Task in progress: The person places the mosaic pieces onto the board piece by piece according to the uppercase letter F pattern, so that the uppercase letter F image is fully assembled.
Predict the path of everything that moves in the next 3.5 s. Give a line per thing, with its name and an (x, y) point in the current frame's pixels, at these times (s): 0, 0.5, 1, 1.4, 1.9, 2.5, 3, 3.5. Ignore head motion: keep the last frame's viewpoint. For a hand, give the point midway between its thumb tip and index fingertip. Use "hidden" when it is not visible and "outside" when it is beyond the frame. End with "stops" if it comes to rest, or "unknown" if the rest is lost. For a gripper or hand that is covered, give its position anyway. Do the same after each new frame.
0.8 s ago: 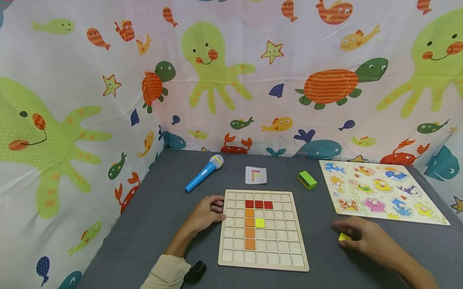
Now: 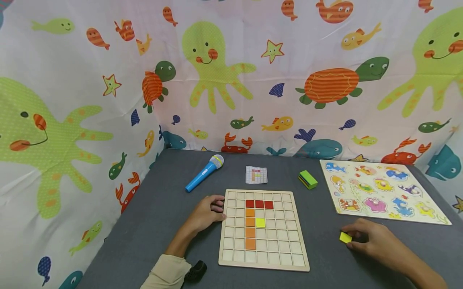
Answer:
yellow square mosaic tile: (345, 238) (339, 234) (322, 229) (308, 226) (293, 226) (280, 225) (273, 224) (270, 223)
right hand: (342, 236) (336, 234) (320, 228) (306, 226) (291, 225) (278, 225) (272, 223) (270, 222)

